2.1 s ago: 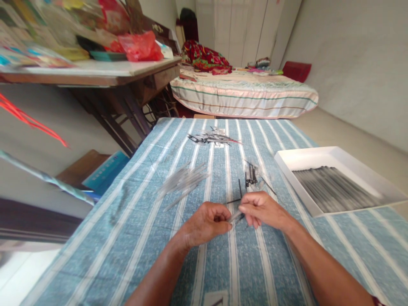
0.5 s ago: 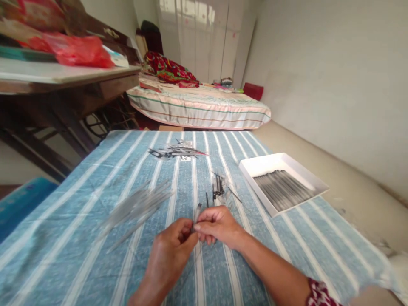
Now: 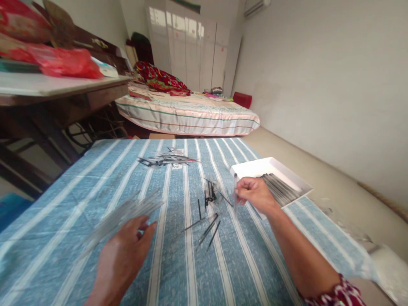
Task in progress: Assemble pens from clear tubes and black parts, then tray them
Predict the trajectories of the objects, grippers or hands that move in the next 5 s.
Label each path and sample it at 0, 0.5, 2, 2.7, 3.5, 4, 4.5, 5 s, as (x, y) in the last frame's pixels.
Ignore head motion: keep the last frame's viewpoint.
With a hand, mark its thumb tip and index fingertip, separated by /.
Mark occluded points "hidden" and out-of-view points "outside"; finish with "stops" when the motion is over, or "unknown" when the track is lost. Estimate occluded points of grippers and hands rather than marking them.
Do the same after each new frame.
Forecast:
clear pen with black end: (235, 190) (272, 178) (231, 195) (224, 205) (217, 210) (223, 224) (212, 233) (217, 228)
left hand: (154, 224)/(150, 220) (136, 227)/(133, 233) (215, 219)/(216, 221) (199, 223)/(199, 214) (192, 220)/(183, 221) (195, 222)/(188, 221) (203, 225)/(201, 225) (198, 226)/(197, 219)
right hand: (235, 191)/(238, 193) (274, 185)/(274, 187) (231, 196)/(231, 189) (226, 206)/(230, 199) (224, 208)/(226, 205) (220, 216)/(220, 213) (205, 231)/(209, 230) (211, 221)/(214, 221)

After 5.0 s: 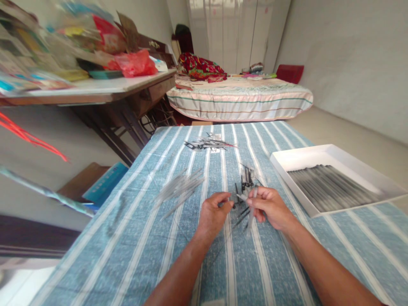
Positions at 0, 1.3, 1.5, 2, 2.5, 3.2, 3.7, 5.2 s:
clear pen with black end: (252, 208) (260, 189) (256, 191) (254, 193) (254, 189) (326, 163) (324, 166) hidden
left hand: (234, 202)/(233, 197) (240, 206)/(242, 207) (240, 206)/(242, 209) (239, 205)/(240, 209) (243, 203)/(243, 209) (215, 191)/(216, 192) (210, 192)/(210, 194) (192, 194)/(190, 193)
right hand: (246, 200)/(250, 202) (266, 180)/(267, 184) (261, 183)/(262, 186) (257, 185)/(260, 187) (257, 182)/(257, 185) (322, 169)/(325, 172) (322, 171)/(324, 176) (265, 190)/(262, 188)

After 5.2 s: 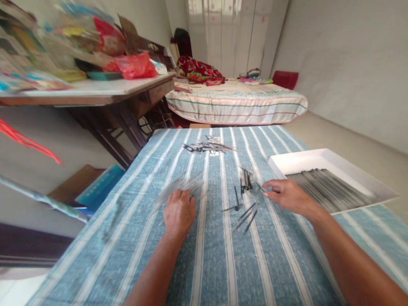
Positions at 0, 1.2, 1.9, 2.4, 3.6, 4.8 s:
thin black pen refill: hidden (247, 196) (243, 188) (238, 192) (236, 207) (228, 212)
left hand: (192, 197)/(190, 196) (213, 205)/(213, 200) (224, 213)/(223, 209) (225, 215)/(226, 212) (227, 219)/(230, 214) (228, 225)/(233, 232)
right hand: (265, 193)/(262, 191) (244, 196)/(240, 196) (243, 188)/(245, 192) (229, 203)/(230, 206) (239, 210)/(238, 206) (231, 219)/(233, 219)

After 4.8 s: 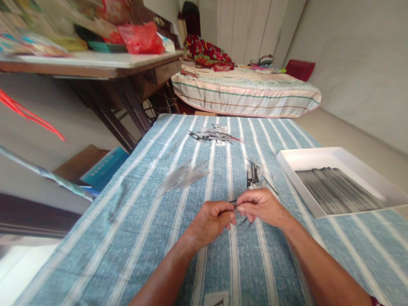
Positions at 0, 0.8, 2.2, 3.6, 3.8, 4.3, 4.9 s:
clear pen with black end: hidden hidden (231, 210) (220, 209) (218, 203) (212, 191) (212, 191)
left hand: (234, 216)/(238, 222) (235, 216)/(239, 218) (232, 212)/(236, 218) (228, 205)/(223, 211) (224, 198)/(220, 203) (211, 190)/(205, 188) (209, 189)/(204, 189)
right hand: (237, 210)/(238, 210) (239, 208)/(238, 209) (233, 205)/(240, 214) (253, 186)/(254, 185) (257, 186)/(254, 183) (246, 191)/(246, 188) (243, 196)/(244, 192)

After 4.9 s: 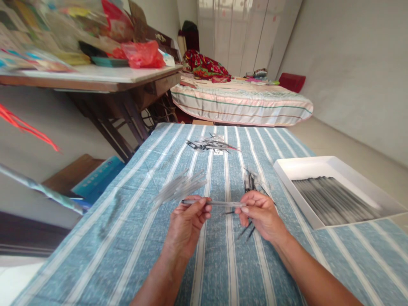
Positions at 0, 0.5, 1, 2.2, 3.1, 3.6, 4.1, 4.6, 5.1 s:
clear pen with black end: (211, 203) (211, 205) (212, 206) (340, 206) (339, 210) (337, 203) (339, 203) (340, 203) hidden
left hand: (207, 201)/(202, 201) (210, 203)/(203, 202) (210, 203)/(205, 203) (218, 203)/(215, 203) (186, 196)/(187, 195) (190, 196)/(189, 193) (190, 196)/(188, 198) (191, 196)/(190, 196) (192, 195)/(191, 196)
right hand: (242, 209)/(243, 204) (236, 211)/(238, 208) (233, 211)/(234, 211) (333, 201)/(338, 208) (330, 206)/(332, 212) (328, 199)/(328, 203) (329, 197)/(327, 201) (333, 199)/(332, 200) (323, 198)/(319, 200)

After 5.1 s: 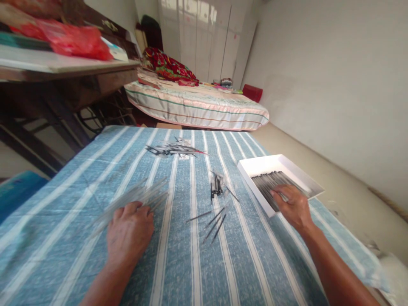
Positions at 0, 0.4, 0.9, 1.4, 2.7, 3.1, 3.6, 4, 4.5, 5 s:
clear pen tube: hidden (156, 208) (167, 220) (175, 230) (186, 235) (185, 235) (170, 234) (174, 242) (183, 236) (188, 235)
thin black pen refill: (233, 194) (233, 193) (234, 192) (235, 190) (204, 206) (203, 209) (221, 191) hidden hidden hidden
left hand: (151, 212)/(149, 213) (154, 215)/(156, 215) (170, 219)/(171, 206) (181, 230)/(180, 224) (189, 234)/(194, 238) (188, 234)/(192, 242) (175, 235)/(177, 233) (181, 235)/(191, 214) (187, 236)/(195, 219) (190, 238)/(198, 226)
right hand: (273, 193)/(271, 195) (232, 189)/(231, 191) (236, 197)/(230, 202) (231, 192)/(229, 194) (206, 207)/(206, 207) (196, 221)/(196, 220) (220, 193)/(220, 194) (216, 198)/(213, 201) (209, 203)/(208, 203) (201, 221)/(201, 218)

